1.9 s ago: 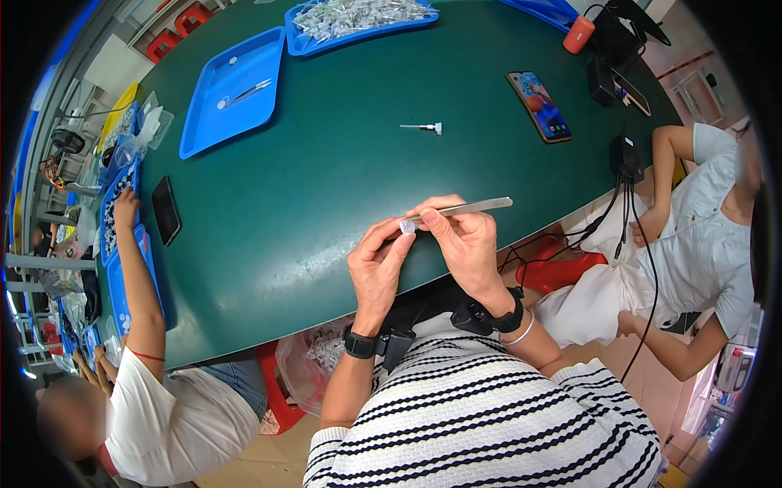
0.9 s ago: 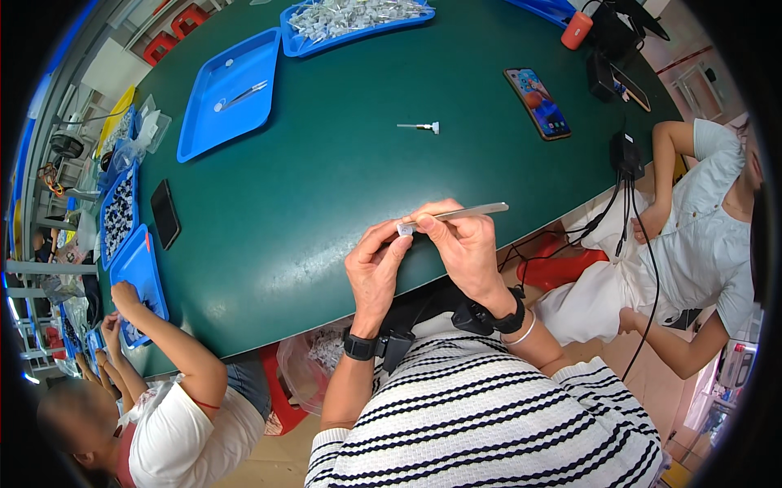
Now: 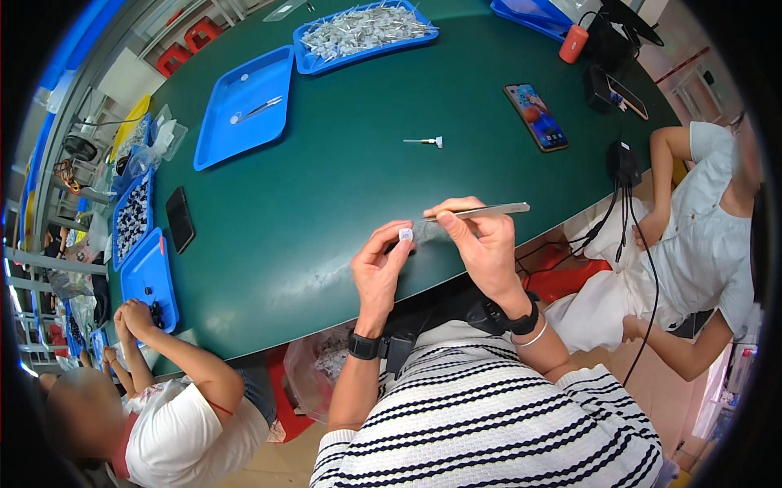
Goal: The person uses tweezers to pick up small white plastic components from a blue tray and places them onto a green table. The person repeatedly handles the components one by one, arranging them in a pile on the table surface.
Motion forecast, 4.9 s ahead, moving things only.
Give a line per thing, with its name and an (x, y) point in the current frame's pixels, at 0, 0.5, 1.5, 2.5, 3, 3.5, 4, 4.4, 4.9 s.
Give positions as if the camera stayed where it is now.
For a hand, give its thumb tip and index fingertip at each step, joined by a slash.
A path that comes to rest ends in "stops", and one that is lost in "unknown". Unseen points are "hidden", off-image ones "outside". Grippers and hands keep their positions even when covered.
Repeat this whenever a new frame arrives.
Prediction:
metal tweezers: (477, 212) (505, 220) (494, 230) (480, 222) (470, 218) (469, 217) (470, 219) (471, 220) (456, 210)
white plastic component with stem: (406, 234) (318, 360) hidden hidden hidden hidden hidden hidden hidden
white plastic component with stem: (435, 142) (435, 142) (429, 152) (412, 231) (411, 231) (412, 231) (412, 232) (413, 233) (408, 229)
left hand: (407, 241)/(407, 225) (322, 357)/(323, 350) (423, 152)/(421, 149) (415, 243)/(411, 224) stops
right hand: (441, 214)/(440, 216) (481, 219)/(472, 215) (471, 231)/(464, 234) (448, 221)/(437, 216) (435, 219)/(426, 215) (437, 216)/(428, 214) (439, 217)/(429, 216) (438, 218)/(428, 219) (424, 218)/(425, 221)

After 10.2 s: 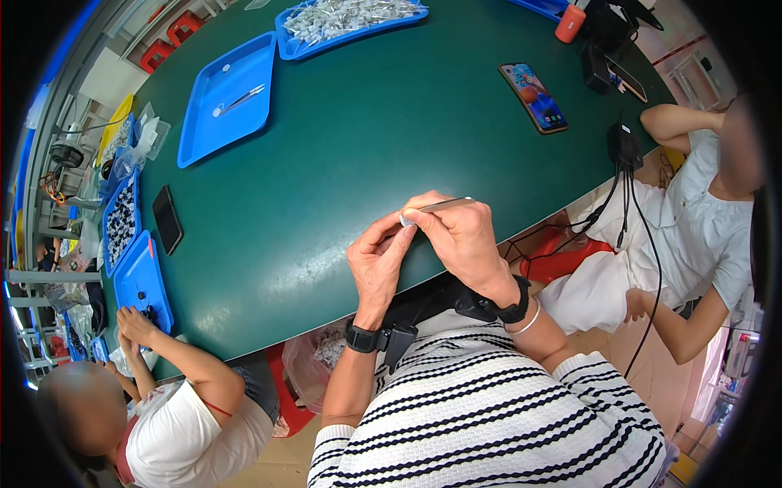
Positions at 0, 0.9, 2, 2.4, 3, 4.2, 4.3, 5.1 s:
metal tweezers: (441, 205) (498, 205) hidden hidden hidden hidden hidden hidden
white plastic component with stem: (404, 220) (331, 333) hidden hidden hidden hidden hidden hidden
blue plastic tray: (351, 27) (351, 27) (356, 21) (349, 45) (330, 24) (290, 29) (287, 32) (265, 80)
heap of white plastic components: (349, 18) (349, 18) (356, 20) (350, 42) (372, 113) (376, 123) stops
left hand: (408, 229)/(404, 213) (330, 335)/(335, 329) (288, 47)/(282, 58) (285, 84)/(273, 89) (271, 107)/(260, 90) (214, 143)/(219, 134) (211, 151)/(216, 141) (402, 251)/(399, 244)
right hand: (414, 211)/(415, 211) (470, 204)/(462, 204) (424, 4)/(427, 10) (426, 27)/(426, 28) (435, 13)/(442, 15) (382, 14)/(385, 17) (379, 17)/(382, 20) (529, 52)/(520, 42)

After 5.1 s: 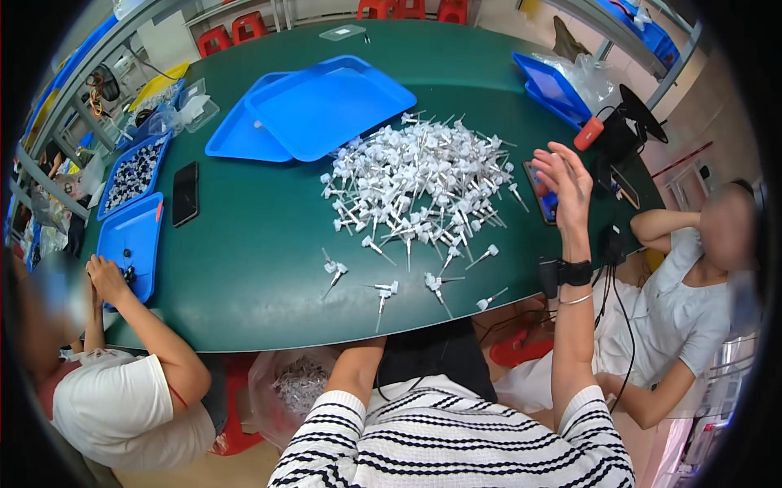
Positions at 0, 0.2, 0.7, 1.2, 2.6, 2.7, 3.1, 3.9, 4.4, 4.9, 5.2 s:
metal tweezers: hidden (564, 183) (558, 262) (557, 279) (518, 297) (517, 297) (507, 280) (491, 265) (477, 284) (492, 288) (496, 291)
blue plastic tray: (330, 106) (330, 106) (330, 106) (330, 106) (329, 89) (312, 85) stops
white plastic component with stem: hidden hidden hidden (406, 350) (309, 112) (301, 109) (276, 140) (380, 306) (411, 273) (424, 287) (432, 286)
left hand: (387, 310)/(386, 303) (401, 308)/(403, 299) (421, 340)/(422, 336) (399, 352)/(405, 344) (308, 113)/(305, 123) (302, 109)/(299, 118) (267, 142)/(275, 143) (370, 305)/(374, 304) (405, 284)/(405, 274) (425, 297)/(425, 287) (427, 298)/(431, 284)
right hand: (555, 154)/(549, 145) (551, 163)/(543, 151) (551, 254)/(526, 239) (543, 274)/(531, 270) (501, 301)/(491, 301) (501, 299)/(491, 298) (486, 283)/(475, 283) (472, 281)/(462, 285) (461, 293)/(458, 291) (466, 288)/(460, 277) (468, 288)/(461, 279)

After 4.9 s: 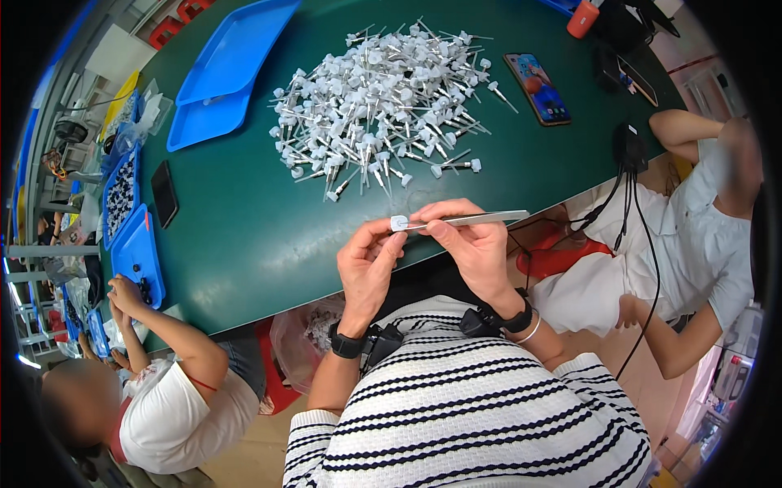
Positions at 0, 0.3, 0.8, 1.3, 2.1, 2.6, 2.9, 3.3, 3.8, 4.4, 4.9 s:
metal tweezers: (468, 221) (474, 224) (467, 225) (466, 218) (466, 220) (466, 220) (465, 220) (465, 218) (464, 218) (465, 217) (450, 218)
left hand: (400, 235)/(400, 223) (402, 237)/(405, 218) (405, 229)/(407, 209) unknown
right hand: (434, 225)/(426, 213) (437, 224)/(428, 214) (428, 222)/(422, 212) (427, 215)/(421, 206) (427, 215)/(422, 205) (428, 214)/(423, 208) (426, 214)/(419, 207) (427, 214)/(420, 207) (425, 213)/(420, 206) stops

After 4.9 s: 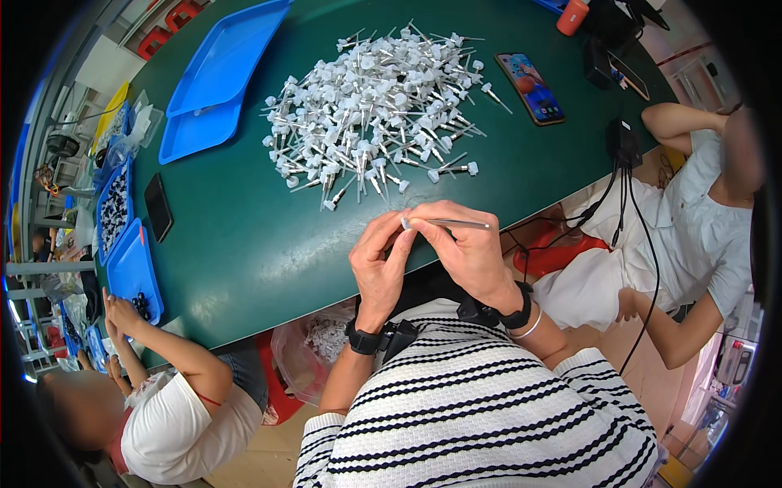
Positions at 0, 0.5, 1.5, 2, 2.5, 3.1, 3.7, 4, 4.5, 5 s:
metal tweezers: (450, 223) (466, 219) (467, 219) (466, 218) (459, 214) (459, 216) (464, 218) (463, 222) stops

